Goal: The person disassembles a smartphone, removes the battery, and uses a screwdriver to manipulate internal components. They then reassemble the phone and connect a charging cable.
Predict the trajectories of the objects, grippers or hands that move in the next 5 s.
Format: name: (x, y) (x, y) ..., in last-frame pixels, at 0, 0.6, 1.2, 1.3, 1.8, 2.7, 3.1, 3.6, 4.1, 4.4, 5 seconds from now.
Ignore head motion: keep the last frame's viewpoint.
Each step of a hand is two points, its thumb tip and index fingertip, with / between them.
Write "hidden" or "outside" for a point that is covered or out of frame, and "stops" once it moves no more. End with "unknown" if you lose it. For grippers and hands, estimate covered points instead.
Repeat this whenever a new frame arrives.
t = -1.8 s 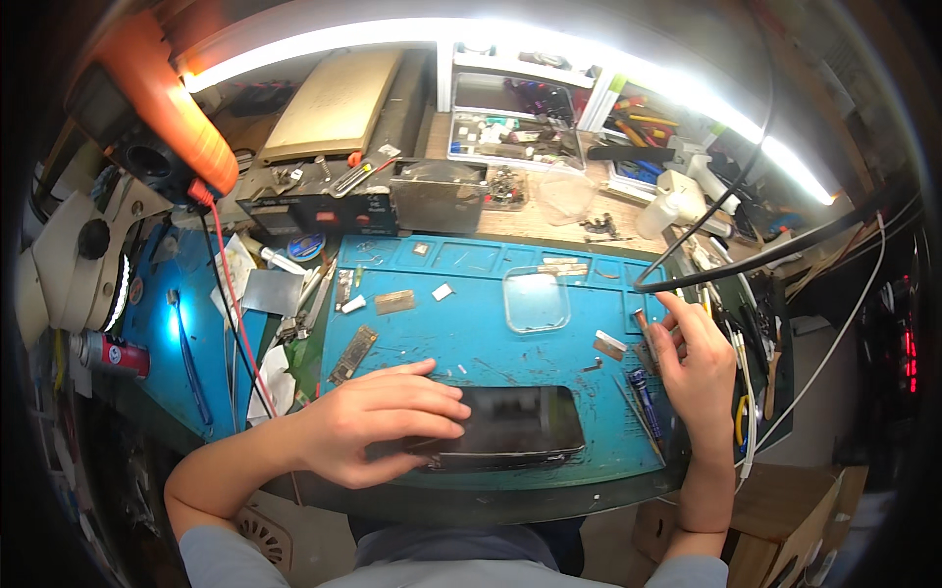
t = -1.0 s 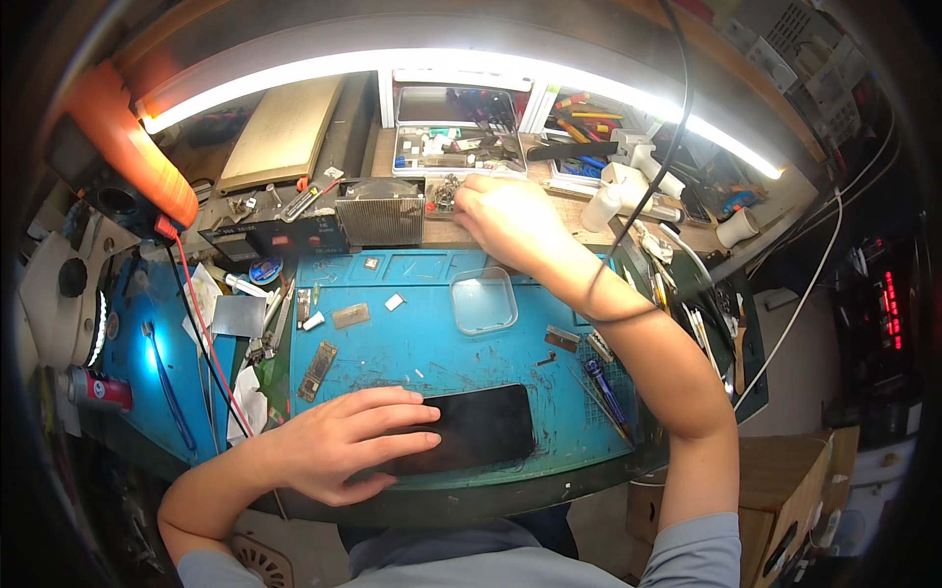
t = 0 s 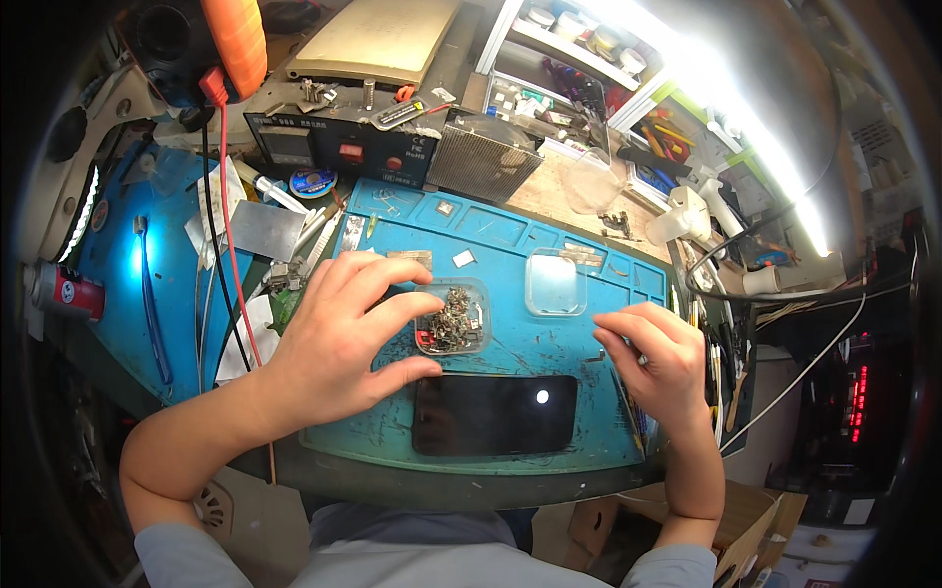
clear plastic tub of screws: (450, 319) (449, 317) (449, 317) (447, 314) (435, 295) (447, 296) stops
left hand: (415, 370)/(436, 306) (410, 369)/(437, 316) (408, 367)/(434, 287) (404, 361)/(435, 283) (397, 331)/(420, 256) (419, 460)/(468, 387) (407, 377)/(446, 342) (400, 361)/(414, 331) (399, 366)/(416, 338) (432, 430)/(435, 372) (393, 446)/(444, 403)
right hand: (600, 332)/(605, 325) (620, 336)/(623, 327) (645, 388)/(658, 375) (632, 422)/(644, 403) (596, 452)/(623, 395) (565, 452)/(567, 388) (621, 399)/(602, 345) (545, 449)/(542, 422) (544, 443)/(533, 420) (562, 448)/(561, 442) (671, 373)/(674, 361)

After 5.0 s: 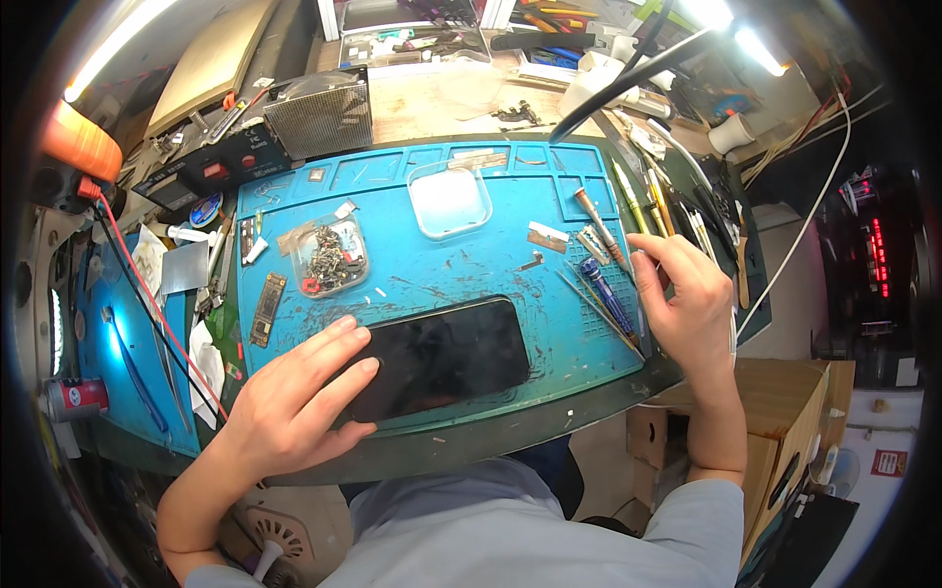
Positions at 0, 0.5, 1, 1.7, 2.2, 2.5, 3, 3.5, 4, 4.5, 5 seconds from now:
clear plastic tub of screws: (330, 257) (330, 257) (330, 257) (325, 256) (318, 261) (323, 279) (282, 263) (299, 240) stops
blue precision screwdriver: (605, 294) (605, 294) (605, 294) hidden hidden hidden hidden hidden hidden (591, 278) (685, 292)
left hand: (357, 422)/(371, 364) (358, 422)/(375, 364) (327, 359)/(315, 303) (297, 307)/(289, 219) (294, 313)/(282, 218) (308, 333)/(287, 230) (271, 318)/(243, 214) (280, 292)/(255, 199) (382, 439)/(377, 332) (368, 410)/(375, 324) (344, 338)/(337, 282)
right hand: (640, 257)/(638, 242) (617, 276)/(615, 258) (619, 258)/(620, 239) (576, 269)/(579, 256) (537, 249)/(533, 222) (489, 239)/(500, 229) (529, 222)/(522, 197) (578, 240)/(580, 229) (551, 306)/(558, 292) (603, 296)/(604, 266) (666, 283)/(679, 266)

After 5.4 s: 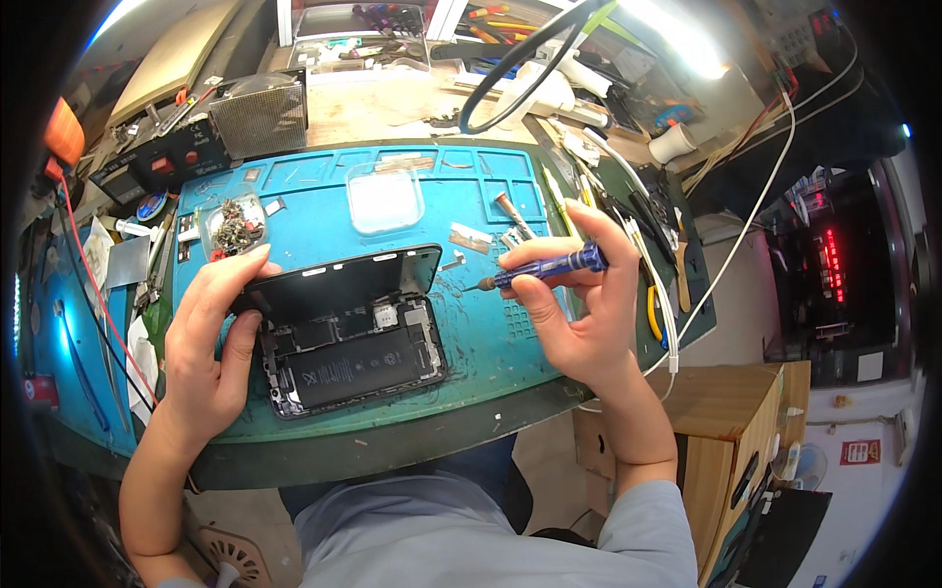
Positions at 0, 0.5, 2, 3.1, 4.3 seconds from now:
blue precision screwdriver: (542, 269) (525, 286) (384, 324) (385, 327) (446, 309)
left hand: (250, 312)/(263, 257) (268, 331)/(276, 320) (311, 354)/(297, 337) (312, 356)/(295, 338) (257, 310)/(289, 289)
right hand: (516, 288)/(561, 207) (476, 309)/(570, 189) (360, 367)/(385, 260) (358, 367)/(405, 252) (415, 335)/(461, 220)

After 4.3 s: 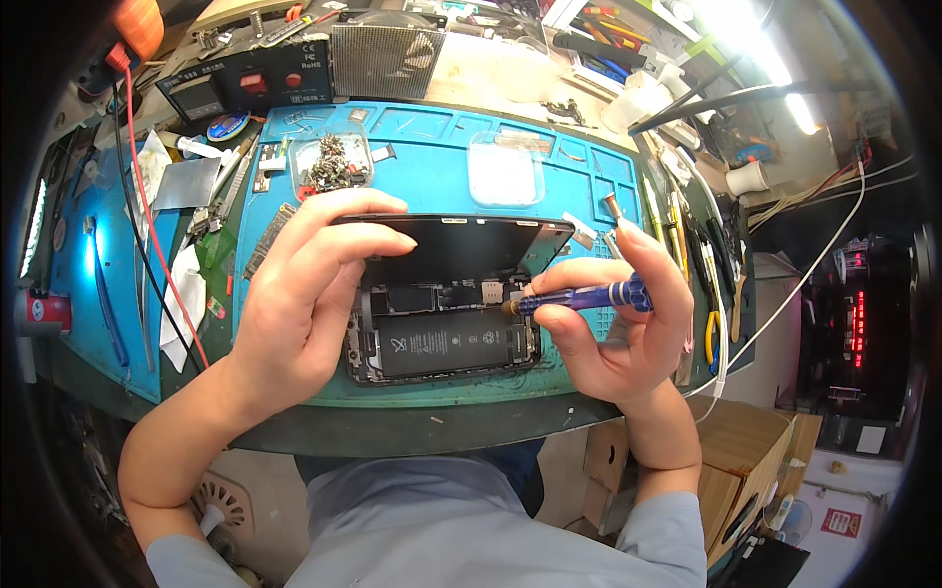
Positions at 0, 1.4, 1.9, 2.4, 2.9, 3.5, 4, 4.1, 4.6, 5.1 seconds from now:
blue precision screwdriver: (580, 298) (565, 288) (557, 292) (539, 286) (613, 316) (598, 327) (594, 331) (593, 332) (599, 333) (644, 311)
right hand: (530, 317)/(623, 217) (512, 308)/(591, 206) (503, 315)/(574, 203) (498, 302)/(539, 210) (524, 343)/(680, 199) (508, 360)/(664, 211) (509, 361)/(655, 214) (507, 361)/(654, 213) (500, 363)/(660, 207) (567, 324)/(764, 180)

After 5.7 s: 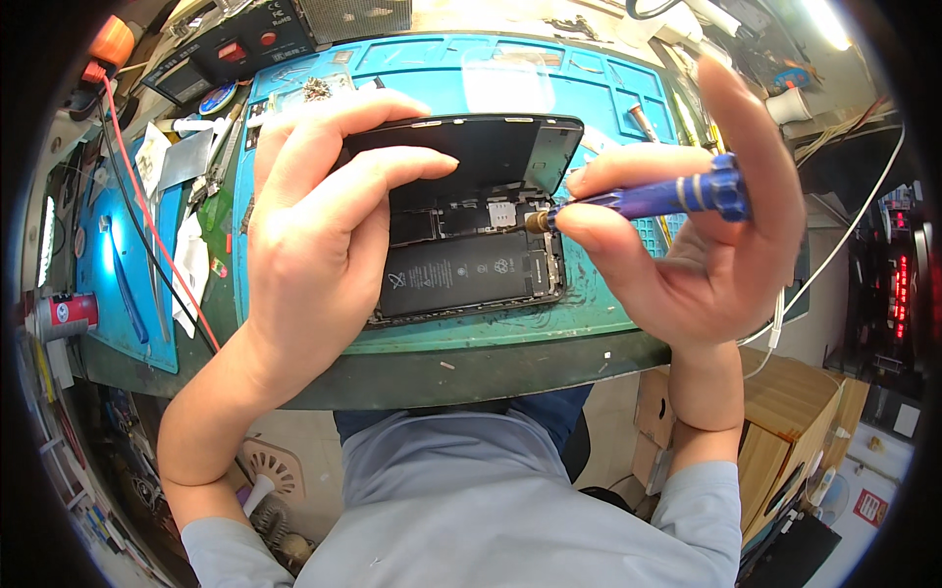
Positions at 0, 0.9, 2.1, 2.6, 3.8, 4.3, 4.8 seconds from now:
blue precision screwdriver: (639, 200) (592, 194) (571, 185) (562, 186) (556, 183) (549, 183) (556, 171)
left hand: (361, 188)/(425, 161) (380, 218)/(436, 194) (407, 226)/(460, 203) (428, 230)/(457, 203) (448, 229)/(461, 200) stops
right hand: (548, 223)/(666, 10) (518, 234)/(626, 25) (502, 230)/(550, 60) (505, 205)/(519, 79) stops

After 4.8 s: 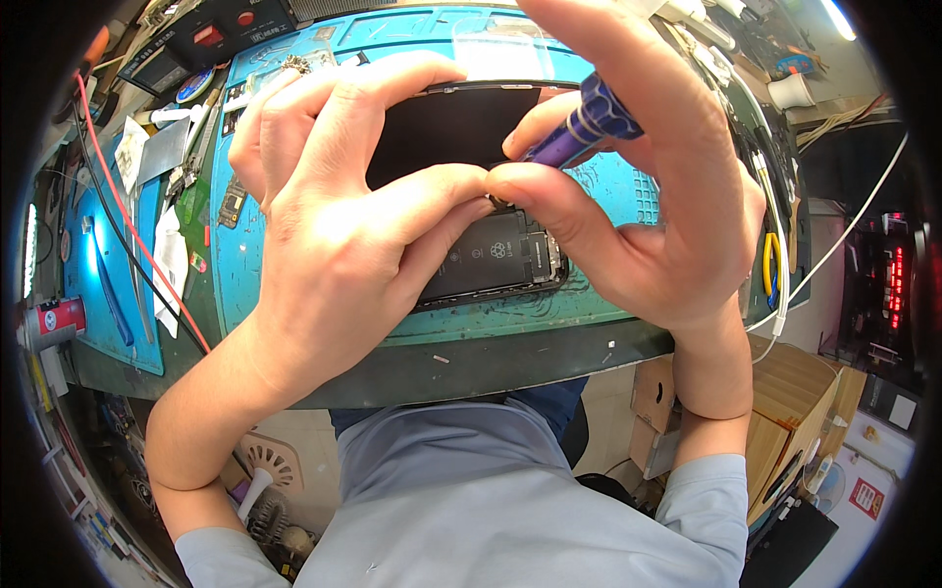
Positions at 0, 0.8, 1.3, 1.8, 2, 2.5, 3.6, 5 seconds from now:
blue precision screwdriver: (568, 141) (571, 137) (570, 137) (571, 138) (570, 137) (566, 142) (588, 159) (686, 135)
left hand: (446, 209)/(457, 175) (445, 207)/(454, 176) (441, 205)/(454, 176) (441, 207)/(454, 178) (442, 206)/(453, 176) (438, 206)/(455, 176) (366, 151)/(435, 96) (424, 214)/(435, 188)
right hand: (510, 185)/(527, 27) (506, 178)/(531, 14) (506, 183)/(532, 17) (511, 180)/(539, 6) (506, 181)/(529, 11) (503, 176)/(516, 26) (514, 207)/outside (655, 229)/(648, 197)

